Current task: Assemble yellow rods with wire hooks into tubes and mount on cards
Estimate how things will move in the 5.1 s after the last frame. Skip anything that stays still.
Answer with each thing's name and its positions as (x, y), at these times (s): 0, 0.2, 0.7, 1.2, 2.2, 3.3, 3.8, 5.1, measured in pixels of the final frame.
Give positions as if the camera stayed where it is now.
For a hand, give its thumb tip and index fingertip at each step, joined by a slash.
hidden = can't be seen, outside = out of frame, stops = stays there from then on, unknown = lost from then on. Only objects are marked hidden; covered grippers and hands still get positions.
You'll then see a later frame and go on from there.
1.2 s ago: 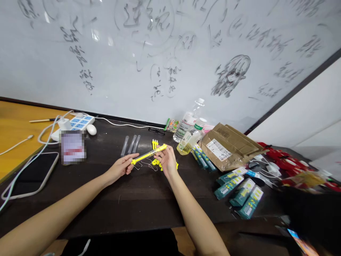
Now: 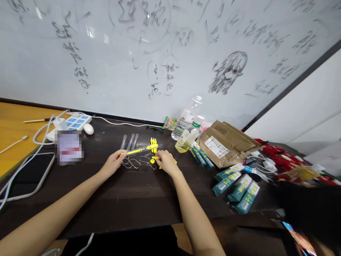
clear tube with yellow rod: (140, 150) (140, 151) (141, 152) (141, 154) (142, 153) (140, 152) (141, 152) (132, 174)
small yellow end cap: hidden (161, 147) (160, 147) (158, 151) (160, 151) (157, 148) (159, 147) (145, 154)
left hand: (126, 153)/(129, 153) (127, 154)/(129, 154) (127, 155)/(129, 154) (127, 155)/(129, 155) (128, 156)/(130, 154) (127, 154)/(129, 153) (128, 155)/(124, 164) (138, 173)/(139, 154)
right hand: (159, 158)/(157, 157) (162, 147)/(162, 146) (160, 148)/(160, 146) (159, 148)/(161, 152) (162, 145)/(161, 152) (158, 147)/(158, 147) (158, 149)/(157, 146) (146, 157)/(147, 155)

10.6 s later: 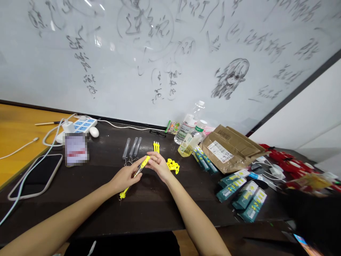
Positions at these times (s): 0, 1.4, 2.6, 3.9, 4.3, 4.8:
clear tube with yellow rod: (135, 176) (136, 177) (127, 176) (127, 176) (126, 177) (126, 182)
small yellow end cap: (148, 158) (148, 161) (138, 157) (141, 159) (141, 160) (140, 164)
left hand: (141, 174)/(145, 157) (141, 175)/(146, 158) (137, 163)/(136, 159) (140, 168)/(139, 160) (138, 166)/(140, 161) (139, 169)/(140, 165)
right hand: (150, 161)/(148, 154) (149, 159)/(150, 159) (148, 175)/(146, 176) (138, 172)/(143, 175) (143, 166)/(144, 167) (142, 166)/(143, 168)

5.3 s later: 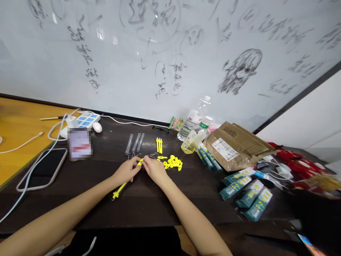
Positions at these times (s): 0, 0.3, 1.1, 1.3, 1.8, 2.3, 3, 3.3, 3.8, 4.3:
right hand: (143, 163)/(144, 163) (143, 163)/(143, 163) (143, 161)/(144, 163) (141, 162)/(144, 161) (143, 165)/(142, 157) (145, 165)/(142, 159) (145, 160)/(145, 155) stops

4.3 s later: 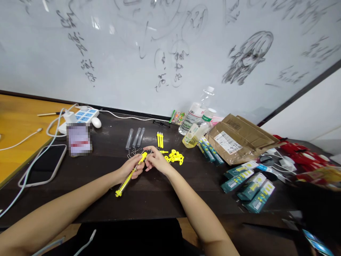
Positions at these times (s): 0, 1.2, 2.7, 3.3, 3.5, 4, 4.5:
clear tube with yellow rod: (132, 173) (132, 172) (141, 162) (142, 164) (141, 164) (141, 171) (142, 169)
small yellow end cap: (144, 154) (146, 156) (156, 147) (155, 148) (154, 148) (156, 156) (156, 155)
left hand: (144, 156)/(142, 161) (146, 157)/(144, 160) (145, 160)/(148, 162) (145, 158)/(148, 163) (144, 157)/(150, 165) (146, 162)/(150, 171) (146, 161)/(151, 170)
right hand: (147, 158)/(144, 150) (147, 158)/(145, 152) (154, 151)/(154, 150) (155, 149)/(153, 148) (158, 146)/(152, 144) (156, 147)/(155, 154) (160, 146)/(152, 157)

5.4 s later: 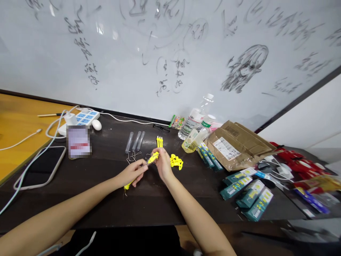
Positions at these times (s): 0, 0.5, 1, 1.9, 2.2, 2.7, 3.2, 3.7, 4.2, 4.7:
clear tube with yellow rod: (142, 169) (144, 167) (157, 158) (162, 155) (165, 158) (167, 158) (170, 160) (164, 162) (161, 164) (161, 165)
small yellow end cap: (156, 154) (157, 150) (169, 147) (176, 143) (178, 144) (177, 145) (180, 145) (171, 146) stops
left hand: (149, 166)/(147, 170) (147, 163)/(149, 164) (148, 171)/(149, 168) (148, 172)/(150, 162) (150, 178)/(148, 175) (151, 175)/(150, 171) (151, 189)/(155, 197) (150, 194)/(156, 200) (149, 190)/(152, 198) (149, 174)/(147, 180)
right hand: (161, 149)/(156, 152) (152, 152)/(150, 151) (166, 145)/(163, 146) (175, 143)/(169, 142) (177, 143)/(172, 143) (178, 143)/(173, 144) (181, 143)/(176, 144) (175, 143)/(170, 144) (172, 144)/(167, 145) (171, 145)/(165, 146)

